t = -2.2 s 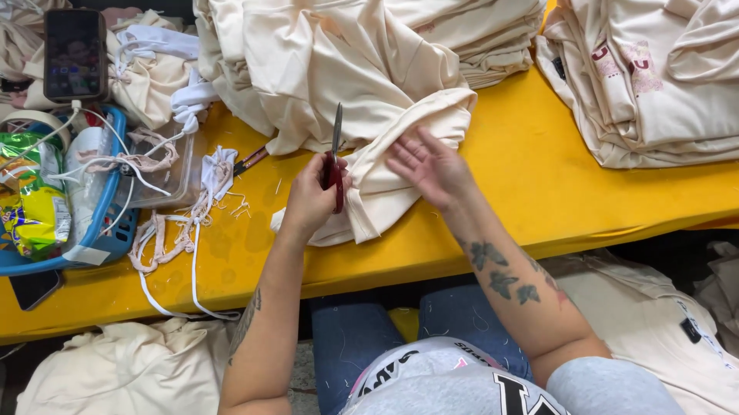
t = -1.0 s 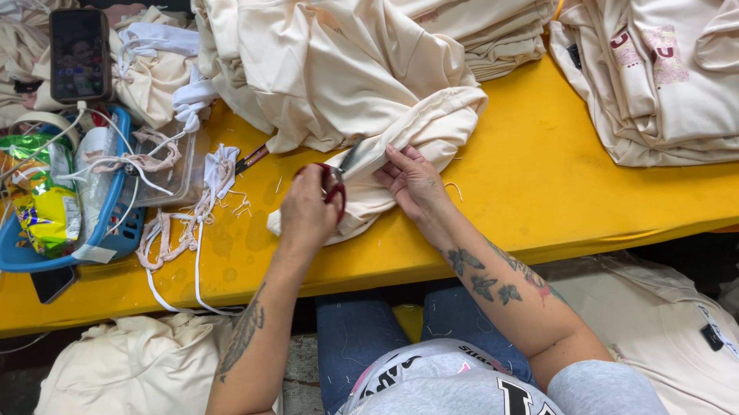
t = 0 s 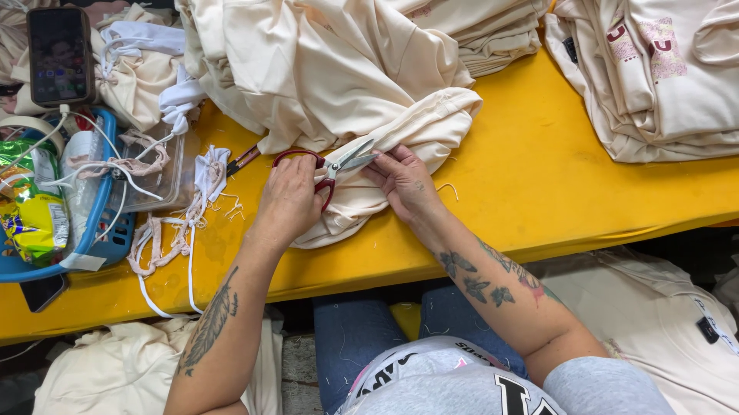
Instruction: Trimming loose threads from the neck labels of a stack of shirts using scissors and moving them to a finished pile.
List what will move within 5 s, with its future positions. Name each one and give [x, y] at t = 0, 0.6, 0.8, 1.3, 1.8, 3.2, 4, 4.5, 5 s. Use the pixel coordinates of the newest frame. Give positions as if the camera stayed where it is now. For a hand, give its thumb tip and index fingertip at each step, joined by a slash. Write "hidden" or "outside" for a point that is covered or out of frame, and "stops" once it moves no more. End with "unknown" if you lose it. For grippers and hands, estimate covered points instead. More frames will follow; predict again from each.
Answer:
red-handled scissors: [327, 169] [330, 170] [328, 168] [337, 157] [337, 159] [349, 146] [351, 146] [363, 135] [359, 141]
left hand: [312, 198]/[315, 167] [309, 191]/[315, 175] [306, 192]/[313, 175] [320, 184]/[324, 159] [318, 185]/[321, 166] [329, 172]/[334, 145] [328, 174]/[332, 157] [339, 163]/[346, 134] [337, 164]/[342, 147]
right hand: [372, 154]/[375, 140] [371, 154]/[374, 142] [378, 146]/[381, 135] [379, 146]/[384, 134] [392, 135]/[392, 129] [403, 125]/[408, 114] [417, 115]/[419, 106] [404, 124]/[411, 113] [421, 113]/[425, 102]

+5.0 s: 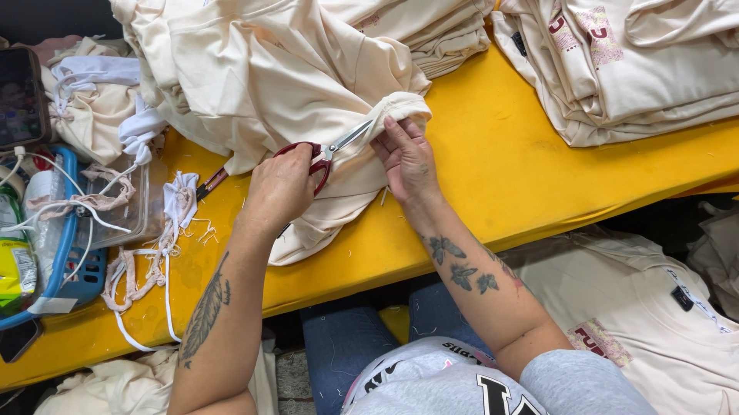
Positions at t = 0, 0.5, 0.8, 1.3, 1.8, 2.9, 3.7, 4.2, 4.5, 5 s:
red-handled scissors: [324, 153] [337, 143] [335, 143] [337, 147] [336, 123] [287, 236] [223, 215] stops
cream T-shirt: [303, 106] [302, 107] [302, 108] [300, 108] [302, 109] [304, 118] [359, 133] [345, 143] [339, 126] [333, 127]
left hand: [305, 178]/[308, 160] [323, 171]/[320, 144] [318, 170]/[318, 152] [322, 173]/[323, 154] [357, 151]/[341, 130] [304, 255]/[288, 246] [216, 224]/[197, 211] [326, 129]/[315, 104] [276, 116]/[285, 114] [280, 118]/[272, 107]
right hand: [382, 120]/[385, 109] [371, 130]/[375, 115] [371, 129]/[375, 117] [374, 126]/[381, 118] [370, 129]/[378, 117] [389, 117]/[374, 102] [433, 83]/[453, 51] [322, 114]/[314, 87] [328, 128]/[334, 111] [341, 135]/[349, 139]

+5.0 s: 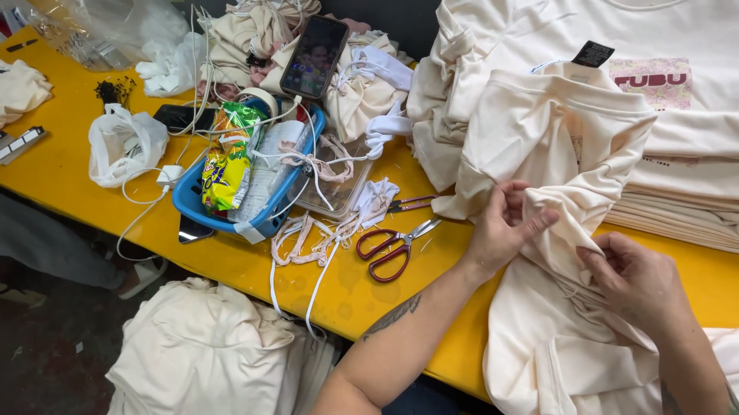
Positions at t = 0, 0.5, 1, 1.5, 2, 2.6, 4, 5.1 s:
red-handled scissors: [400, 242] [400, 242] [400, 242] [410, 237] [453, 259] [513, 256] [431, 261] [431, 261]
cream T-shirt: [566, 236] [563, 251] [552, 256] [548, 260] [549, 263] [545, 266] [553, 265] [595, 249]
left hand: [551, 216]/[529, 191] [516, 222]/[517, 201] [503, 218]/[504, 204] [403, 242]/[396, 227] [443, 276]/[441, 255] [479, 274]/[492, 241] [511, 235]/[511, 220] [464, 175]/[446, 170]
right hand: [580, 255]/[583, 262] [674, 221]/[663, 220] [636, 215]/[632, 201] [598, 221]/[610, 210] [589, 228]/[605, 205] [580, 229]/[607, 203] [617, 221]/[578, 234] [670, 224]/[679, 217]

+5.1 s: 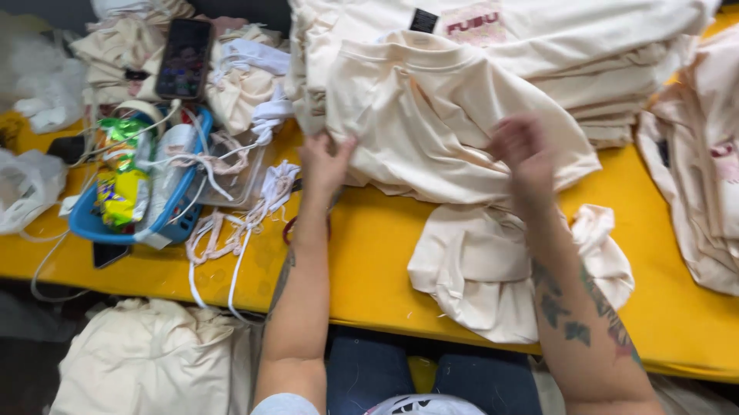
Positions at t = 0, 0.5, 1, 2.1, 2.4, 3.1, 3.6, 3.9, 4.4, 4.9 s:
red-handled scissors: [298, 226] [298, 226] [298, 226] [298, 226] [298, 226] [331, 203] [391, 195] [398, 186] [396, 186] [391, 183]
left hand: [349, 138]/[334, 138] [439, 175]/[430, 135] [368, 136]/[367, 130] [371, 146]/[374, 131] [393, 159]/[397, 149] [321, 219]/[310, 212] [377, 224]/[376, 193] [379, 217]/[379, 185] [380, 213]/[378, 185] [375, 215]/[371, 181]
right hand: [502, 136]/[507, 129] [449, 156]/[448, 150] [440, 178]/[449, 172] [478, 142]/[458, 139] [465, 150]/[478, 114] [431, 165]/[445, 143] [430, 164]/[431, 153] [431, 165]/[430, 154] [430, 163]/[429, 152] [433, 159]/[432, 152]

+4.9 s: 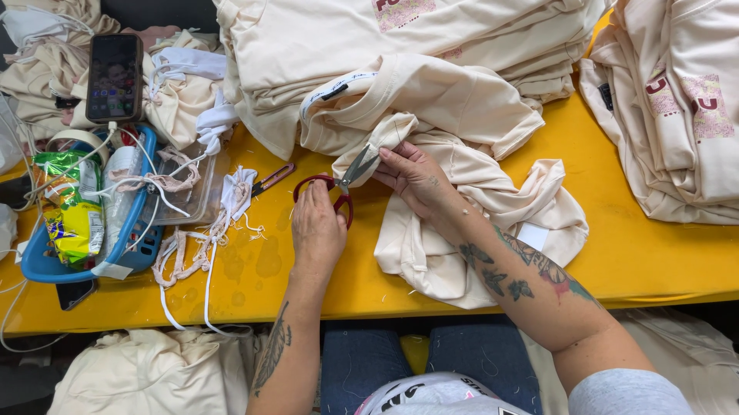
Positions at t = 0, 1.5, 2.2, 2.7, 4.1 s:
red-handled scissors: [339, 184] [253, 229] stops
cream T-shirt: [441, 167] [433, 177] [431, 180] [450, 173] [385, 176]
left hand: [335, 217]/[324, 184] [294, 183]/[302, 175] [330, 147]/[338, 143] [378, 168]/[374, 161] [423, 264]/[428, 240]
right hand: [380, 152]/[378, 144] [424, 165]/[431, 176] [387, 221]/[393, 213] [400, 132]/[384, 135] [393, 148]/[388, 135]

